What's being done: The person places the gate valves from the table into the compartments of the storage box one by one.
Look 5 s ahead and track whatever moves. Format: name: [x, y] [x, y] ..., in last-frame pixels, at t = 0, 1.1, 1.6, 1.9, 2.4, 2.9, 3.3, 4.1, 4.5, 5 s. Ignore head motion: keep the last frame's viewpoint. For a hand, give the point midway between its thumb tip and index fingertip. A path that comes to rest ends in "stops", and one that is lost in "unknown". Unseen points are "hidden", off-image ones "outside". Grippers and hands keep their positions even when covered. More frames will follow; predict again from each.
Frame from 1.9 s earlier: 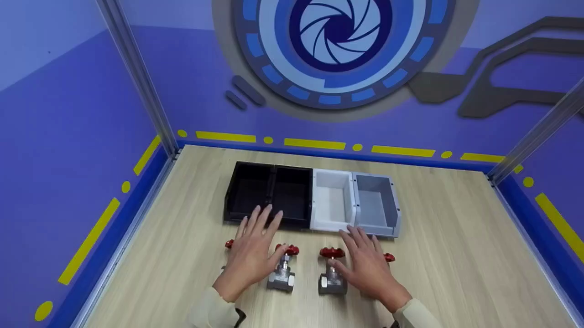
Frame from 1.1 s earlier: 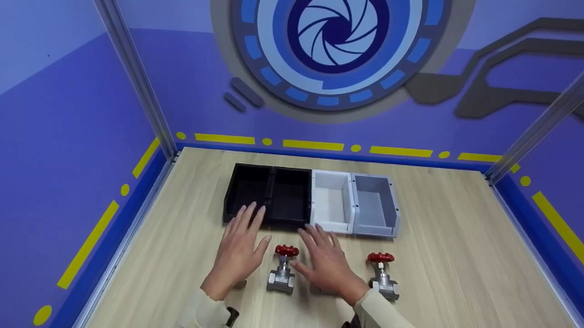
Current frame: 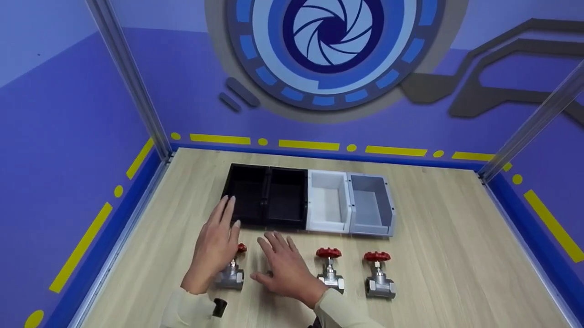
left hand: [241, 212] [230, 210] [228, 209] [228, 208] [227, 206] [227, 204] [229, 202] [229, 198] stops

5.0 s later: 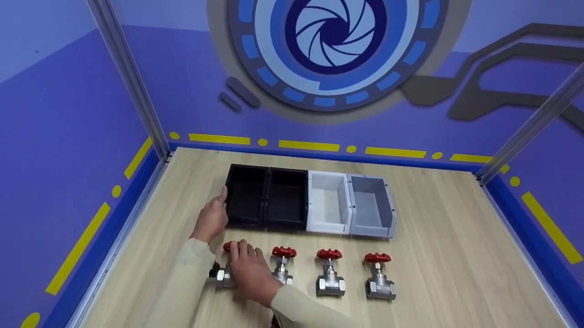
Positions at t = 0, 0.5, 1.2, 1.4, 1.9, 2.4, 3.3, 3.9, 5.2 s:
metal gate valve with red handwheel: [229, 267] [230, 266] [233, 263] [234, 261] [237, 256] [240, 245] [244, 237] [244, 232] [242, 221]
right hand: [241, 267] [241, 267] [243, 264] [243, 262] [245, 258] [249, 249] [253, 240] [254, 234] [252, 223]

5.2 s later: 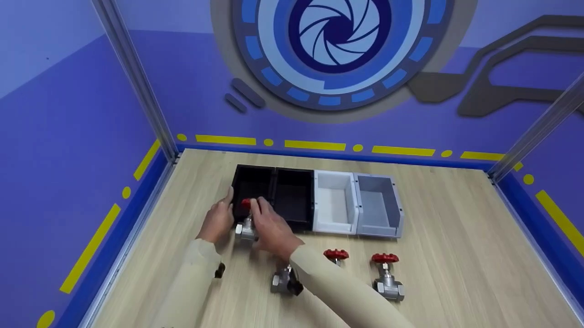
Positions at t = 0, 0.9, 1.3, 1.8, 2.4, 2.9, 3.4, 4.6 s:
metal gate valve with red handwheel: [248, 221] [248, 213] [248, 211] [250, 209] [252, 207] [251, 206] [251, 203] [250, 199]
right hand: [258, 223] [256, 216] [256, 214] [258, 212] [260, 210] [260, 207] [259, 206] [258, 201]

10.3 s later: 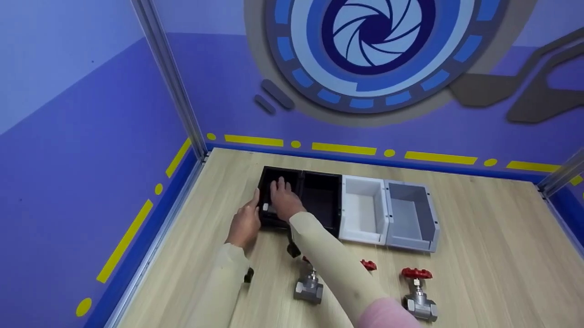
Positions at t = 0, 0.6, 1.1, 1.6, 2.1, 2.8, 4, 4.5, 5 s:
right hand: [279, 197] [275, 197] [275, 198] [279, 198] [288, 198] [302, 200] [318, 211] [323, 214] [323, 217]

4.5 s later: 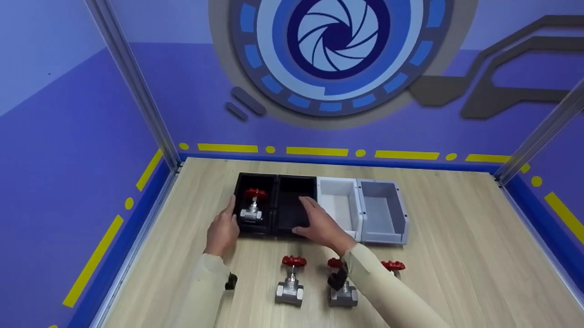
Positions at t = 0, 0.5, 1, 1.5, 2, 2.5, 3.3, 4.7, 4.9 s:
left hand: [238, 208] [247, 204] [267, 205] [278, 211] [278, 211] [280, 215] stops
right hand: [299, 215] [299, 219] [301, 227] [296, 244] [293, 261] [293, 278] [297, 282] stops

